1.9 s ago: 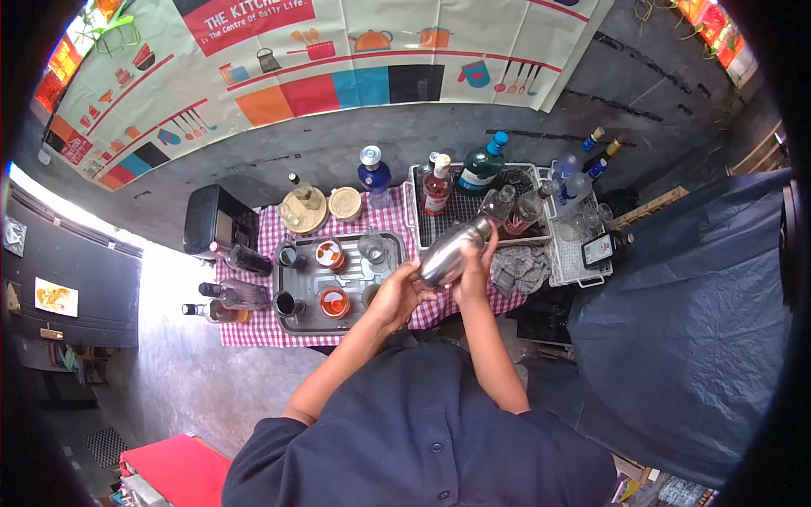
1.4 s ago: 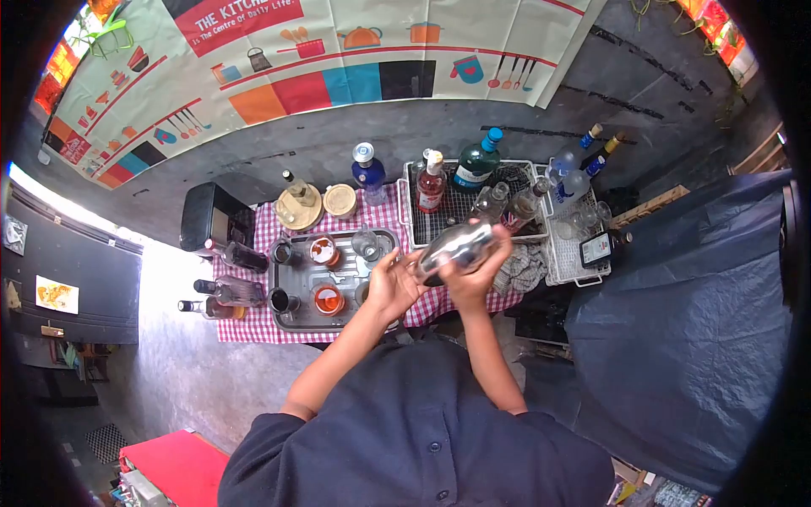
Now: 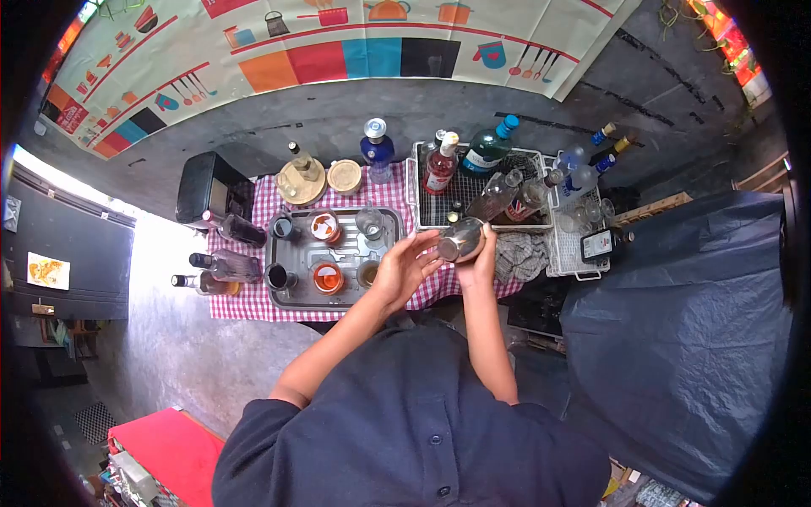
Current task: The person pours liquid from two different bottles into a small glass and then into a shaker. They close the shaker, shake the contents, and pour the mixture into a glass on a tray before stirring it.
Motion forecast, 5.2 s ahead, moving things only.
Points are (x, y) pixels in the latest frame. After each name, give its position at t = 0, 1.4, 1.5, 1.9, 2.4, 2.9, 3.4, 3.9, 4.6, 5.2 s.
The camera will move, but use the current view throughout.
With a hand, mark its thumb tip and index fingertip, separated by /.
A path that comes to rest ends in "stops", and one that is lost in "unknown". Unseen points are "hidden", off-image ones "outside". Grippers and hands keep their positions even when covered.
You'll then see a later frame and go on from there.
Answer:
steel cocktail shaker: (461, 240) (438, 248) (431, 248) (462, 244) (427, 250) (419, 260) (356, 264) (405, 263) (455, 245) (430, 247)
small steel shaker cap: hidden (459, 231) (448, 231) (444, 234) (441, 236) (398, 246) (355, 255) (420, 242) (488, 228) (450, 235)
left hand: (410, 231)/(438, 234) (411, 234)/(440, 231) (407, 233)/(435, 231) (417, 235)/(436, 243) (400, 236)/(430, 235) (378, 246)/(402, 252) (339, 237)/(368, 238) (361, 250)/(387, 256) (408, 236)/(433, 245) (402, 238)/(430, 240)
right hand: (488, 224)/(476, 221) (409, 265)/(464, 231) (401, 270)/(453, 232) (487, 229)/(474, 226) (403, 272)/(451, 233) (444, 240)/(450, 231) (329, 279)/(357, 254) (430, 248)/(452, 241) (473, 235)/(493, 222) (410, 267)/(456, 231)

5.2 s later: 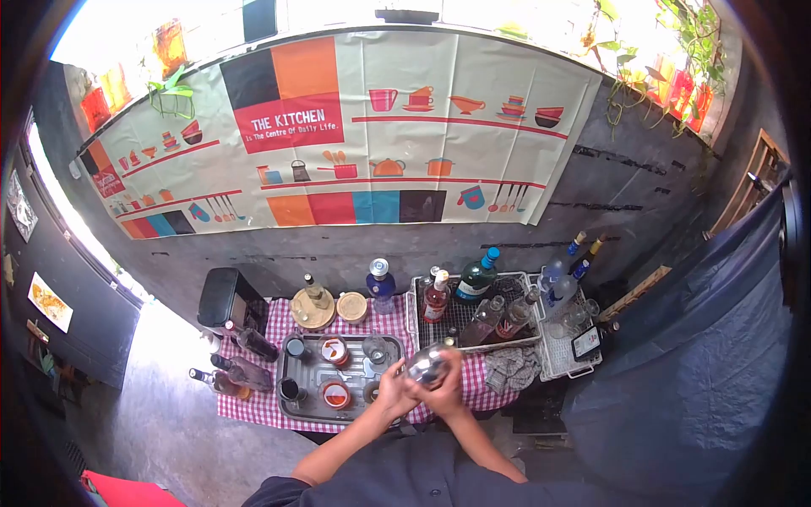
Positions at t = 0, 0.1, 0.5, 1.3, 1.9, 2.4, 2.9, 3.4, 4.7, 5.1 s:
steel cocktail shaker: (427, 366) (415, 373) (441, 368) (443, 368) (427, 378) (443, 382) (429, 382) (466, 372) (478, 377) (494, 376)
small steel shaker cap: (442, 355) (425, 361) (442, 358) (472, 351) (438, 368) (438, 370) (438, 372) hidden (490, 366) (518, 356)
left hand: (403, 360)/(428, 361) (395, 362)/(419, 362) (406, 366)/(426, 367) (404, 365)/(429, 369) (408, 367)/(436, 371) (411, 373)/(433, 375) (410, 367)/(437, 368) (436, 366)/(454, 363) (459, 368)/(478, 365) (473, 377)/(481, 377)
right hand: (410, 382)/(446, 351) (400, 386)/(434, 354) (461, 355)/(449, 355) (451, 359)/(473, 346) (407, 393)/(442, 364) (464, 368)/(466, 363) (409, 394)/(446, 369) (484, 359)/(475, 354) (470, 388)/(496, 363) (511, 364)/(517, 354)

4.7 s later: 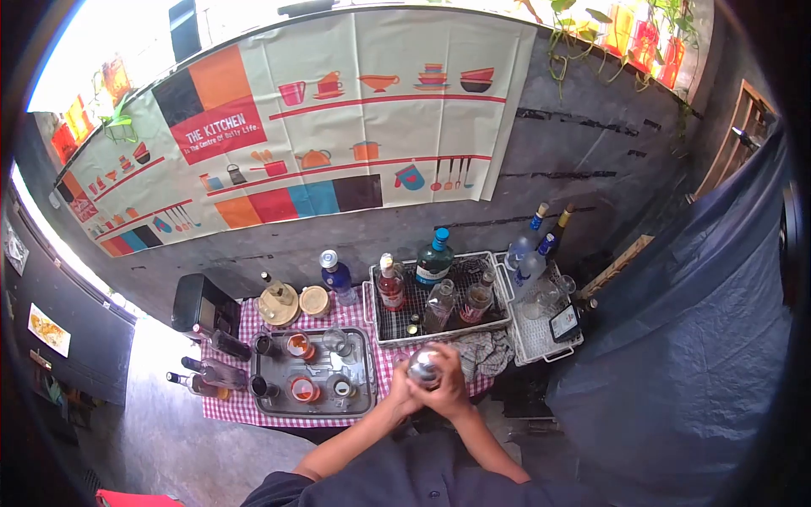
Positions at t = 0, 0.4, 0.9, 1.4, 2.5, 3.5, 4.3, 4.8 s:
steel cocktail shaker: (424, 368) (448, 366) (440, 366) (381, 382) (244, 373) (350, 385) (370, 382) (384, 371)
small steel shaker cap: (430, 357) (475, 343) (451, 352) (388, 373) (236, 351) (455, 391) (439, 349) hidden
left hand: (411, 358)/(430, 355) (421, 368)/(434, 367) (446, 395)/(435, 362) (400, 402)/(376, 361) (265, 407)/(260, 343) (356, 414)/(347, 361) (386, 404)/(358, 362) (396, 394)/(370, 353)
right hand: (412, 381)/(432, 354) (466, 352)/(475, 340) (428, 384)/(452, 343) (385, 392)/(374, 355) (232, 370)/(236, 341) (455, 385)/(454, 384) (438, 358)/(442, 338) (401, 393)/(398, 346)

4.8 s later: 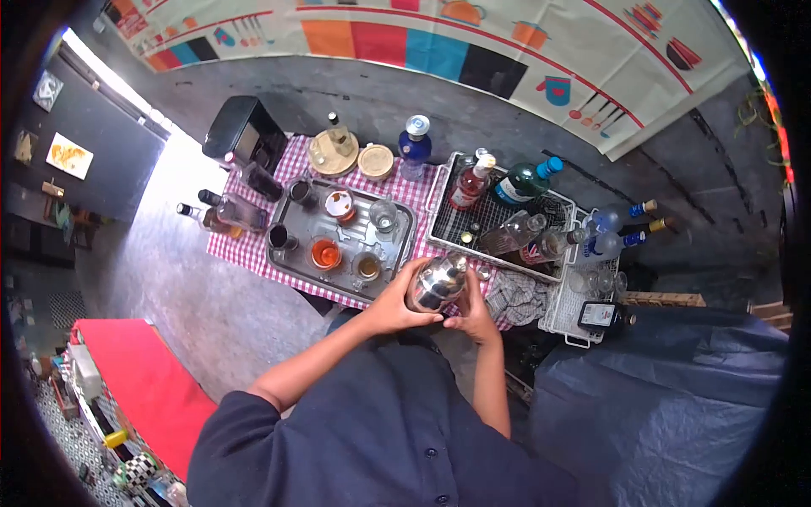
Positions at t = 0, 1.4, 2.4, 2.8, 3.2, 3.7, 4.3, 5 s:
steel cocktail shaker: (436, 285) (399, 229) (402, 222) (402, 221) (402, 220) (398, 217) (398, 213) (406, 217)
left hand: (439, 319)/(429, 258) (307, 242)/(313, 234) (310, 240)/(315, 234) (314, 236)/(317, 233) (316, 234)/(317, 232) (316, 234)/(317, 233) (318, 237)/(316, 235) (308, 266)/(308, 271)
right hand: (445, 320)/(460, 261) (379, 241)/(406, 214) (386, 241)/(410, 210) (387, 241)/(409, 210) (388, 239)/(408, 209) (385, 238)/(407, 207) (386, 233)/(407, 204) (399, 238)/(411, 209)

